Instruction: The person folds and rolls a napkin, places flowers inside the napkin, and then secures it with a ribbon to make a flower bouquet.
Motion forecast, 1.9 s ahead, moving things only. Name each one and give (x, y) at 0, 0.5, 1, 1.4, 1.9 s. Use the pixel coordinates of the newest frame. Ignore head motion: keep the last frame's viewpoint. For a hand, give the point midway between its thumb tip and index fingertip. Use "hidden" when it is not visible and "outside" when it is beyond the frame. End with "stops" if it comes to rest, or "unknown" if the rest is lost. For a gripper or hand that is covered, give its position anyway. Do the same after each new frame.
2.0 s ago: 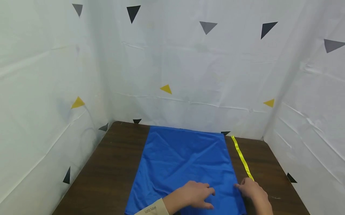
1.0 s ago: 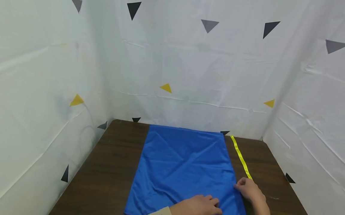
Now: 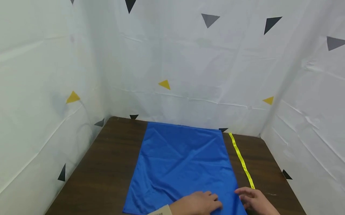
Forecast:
left hand: (218, 212) (220, 211) (219, 205) (216, 197) (210, 186)
right hand: (236, 191) (231, 192) (228, 186) (225, 179) (220, 169)

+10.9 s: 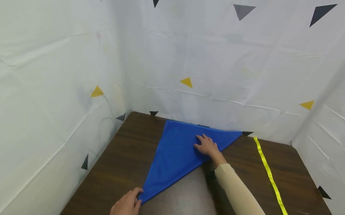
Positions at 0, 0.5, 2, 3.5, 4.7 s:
right hand: (196, 139) (196, 138) (163, 174) (161, 196) unknown

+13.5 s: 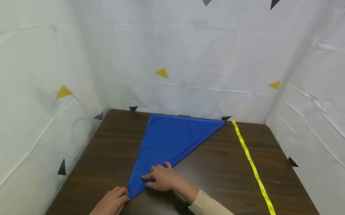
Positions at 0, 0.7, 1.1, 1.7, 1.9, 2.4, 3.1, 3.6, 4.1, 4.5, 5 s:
left hand: (132, 198) (132, 198) (136, 191) unknown

